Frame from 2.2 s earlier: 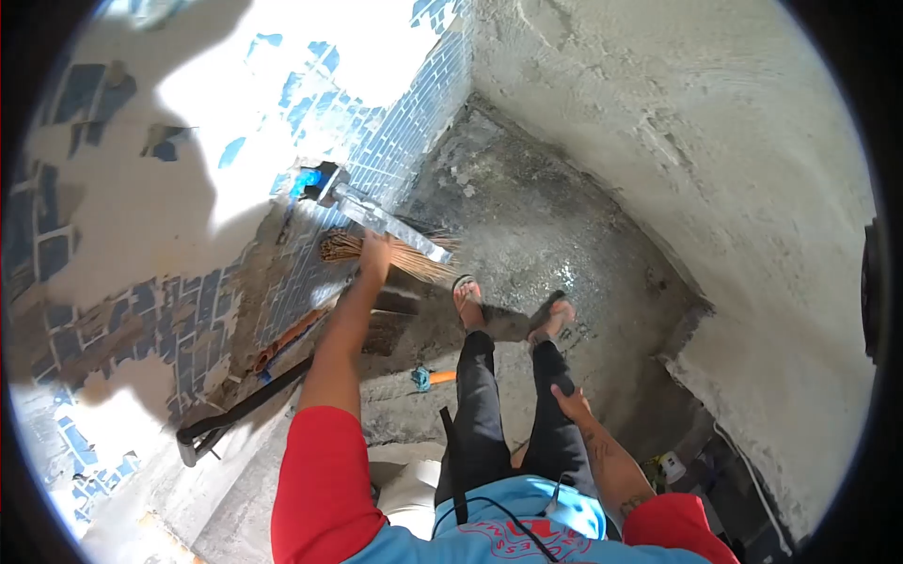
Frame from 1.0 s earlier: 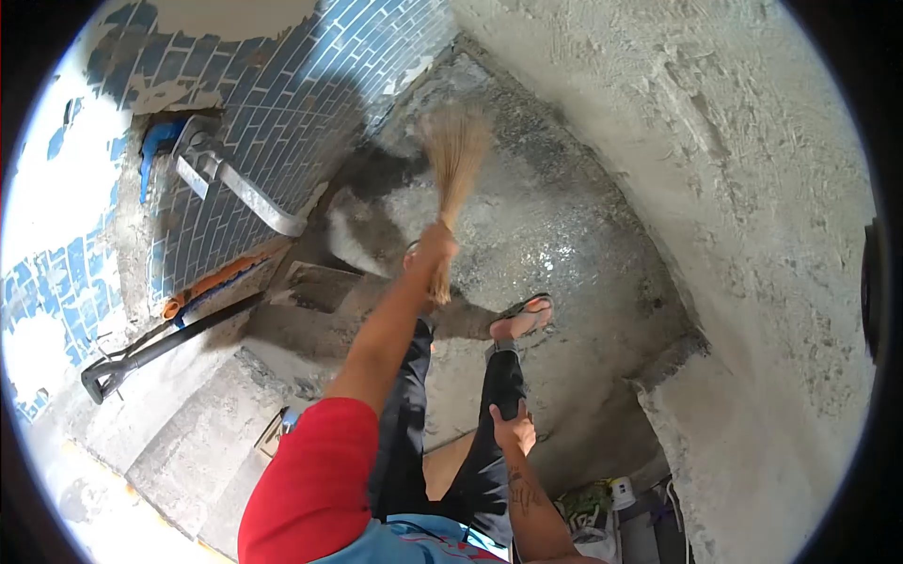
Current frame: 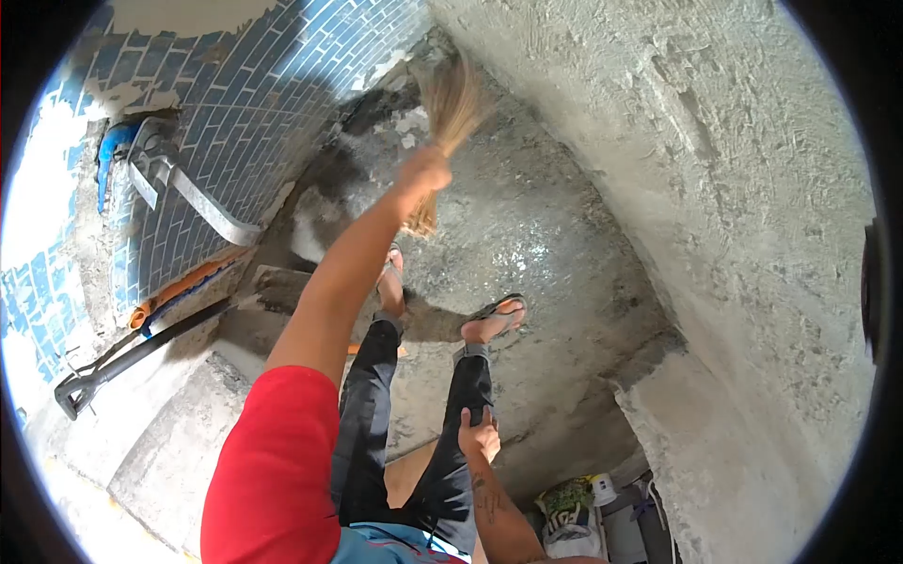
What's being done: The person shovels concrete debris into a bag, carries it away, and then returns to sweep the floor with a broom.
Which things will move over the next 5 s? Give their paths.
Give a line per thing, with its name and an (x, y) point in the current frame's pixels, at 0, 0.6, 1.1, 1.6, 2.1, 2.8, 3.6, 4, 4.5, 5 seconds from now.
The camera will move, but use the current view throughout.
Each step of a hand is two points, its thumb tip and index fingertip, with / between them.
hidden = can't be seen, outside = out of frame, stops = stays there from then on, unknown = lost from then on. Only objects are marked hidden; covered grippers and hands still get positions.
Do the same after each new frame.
straw stick broom: (444, 135) (419, 156) (392, 145) (410, 184) (437, 100) (493, 196) (481, 250) (487, 276) (480, 281) (390, 230)
left hand: (436, 175)/(442, 166) (388, 187)/(397, 154) (357, 178)/(367, 147) (379, 229)/(386, 190) (501, 99)/(500, 105) (477, 232)/(479, 196) (446, 295)/(458, 255) (475, 318)/(466, 292) (473, 323)/(467, 303) (423, 291)/(418, 286)

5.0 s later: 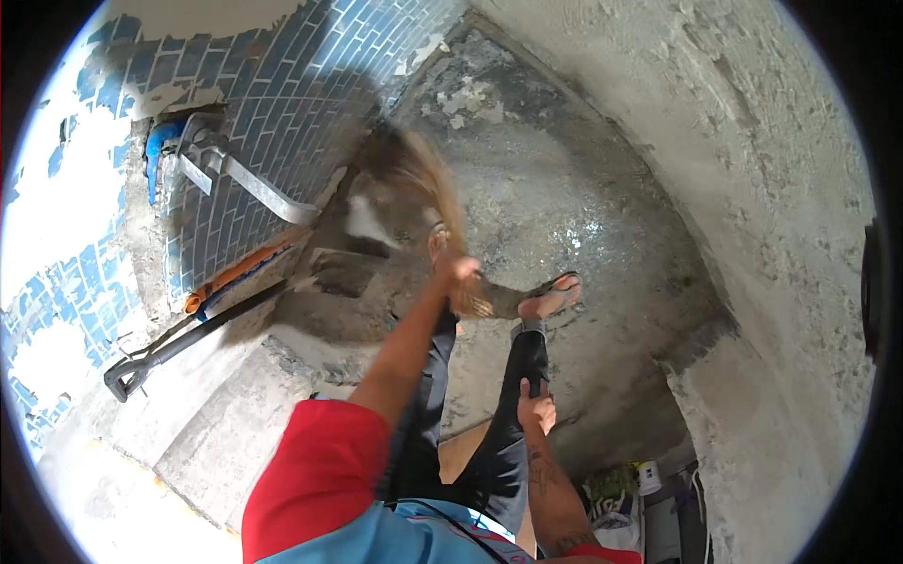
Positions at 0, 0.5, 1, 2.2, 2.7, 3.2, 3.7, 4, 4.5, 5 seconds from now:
straw stick broom: (444, 209) (466, 176) (589, 347) (456, 405) (560, 395) (611, 368) (635, 376) (619, 403) (650, 387) (658, 382)
left hand: (480, 268)/(474, 263) (490, 227)/(481, 201) (561, 372)/(560, 325) (419, 331)/(450, 309) (435, 336)/(460, 308) (482, 332)/(499, 307) (526, 362)/(545, 330) (515, 366)/(532, 324) (553, 342)/(560, 312) (555, 340)/(552, 311)
right hand: (526, 381)/(546, 380) (494, 396)/(520, 389) (596, 412)/(564, 383) (460, 393)/(464, 396) (545, 392)/(550, 392) (582, 371)/(596, 366) (629, 363)/(631, 356) (631, 380)/(626, 376) (650, 383)/(649, 378) (660, 374)/(657, 368)

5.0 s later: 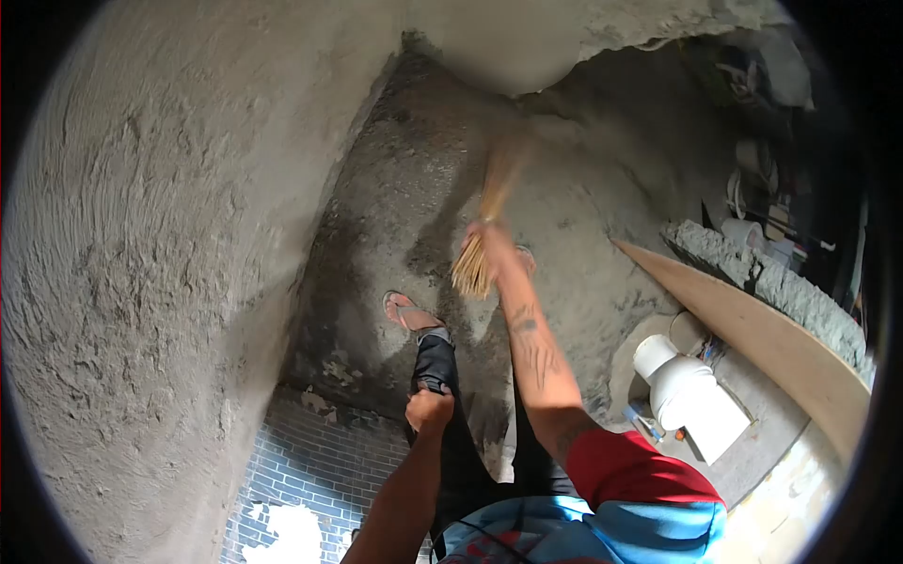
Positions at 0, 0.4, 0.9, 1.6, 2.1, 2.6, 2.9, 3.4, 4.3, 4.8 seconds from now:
straw stick broom: (491, 204) (431, 191) (494, 165) (490, 141) (469, 127) (456, 123) (478, 139) (501, 113) (490, 158) (517, 222)
right hand: (471, 225)/(472, 214) (427, 222)/(427, 197) (529, 207)/(516, 172) (499, 171)/(510, 168) (468, 152)/(475, 147) (463, 145)/(471, 139) (491, 151)/(494, 144) (513, 134)/(507, 116) (508, 180)/(505, 169) (510, 245)/(512, 228)

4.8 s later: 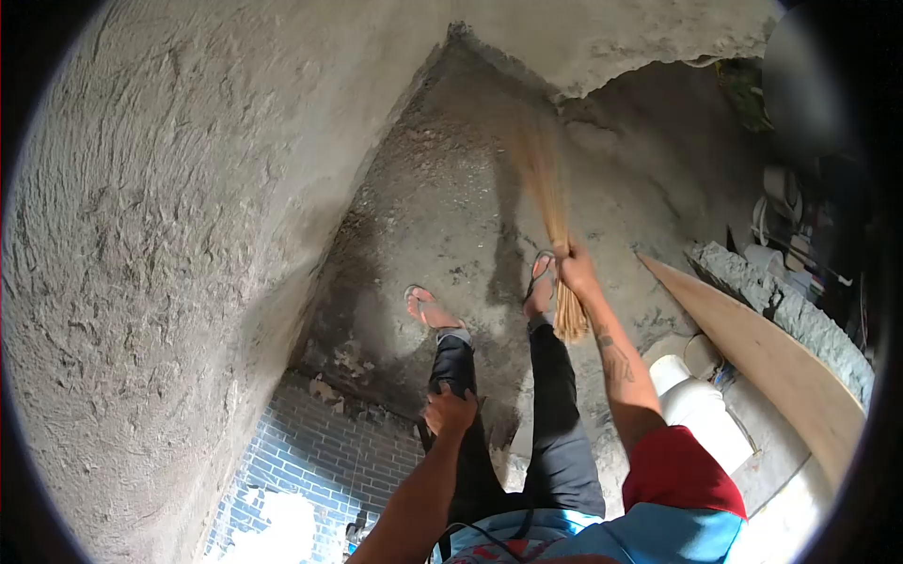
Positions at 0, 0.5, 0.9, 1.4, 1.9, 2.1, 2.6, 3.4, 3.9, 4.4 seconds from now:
straw stick broom: (555, 226) (501, 244) (460, 255) (425, 278) (430, 254) (491, 302) (426, 276) (413, 251) (438, 210) (424, 376)
left hand: (466, 394)/(443, 389) (463, 396)/(441, 392) (464, 399)/(442, 397) (463, 401)/(442, 400) (460, 405)/(437, 400) (452, 407)/(430, 403) (441, 408)/(424, 402) (441, 401)/(423, 391) (475, 387)/(449, 384) (554, 398)/(519, 408)
right hand: (546, 248)/(548, 232) (504, 256)/(499, 255) (477, 265)/(466, 270) (434, 286)/(427, 293) (432, 263)/(428, 270) (497, 325)/(501, 313) (406, 299)/(399, 300) (408, 260)/(403, 267) (441, 228)/(447, 221) (440, 373)/(437, 361)

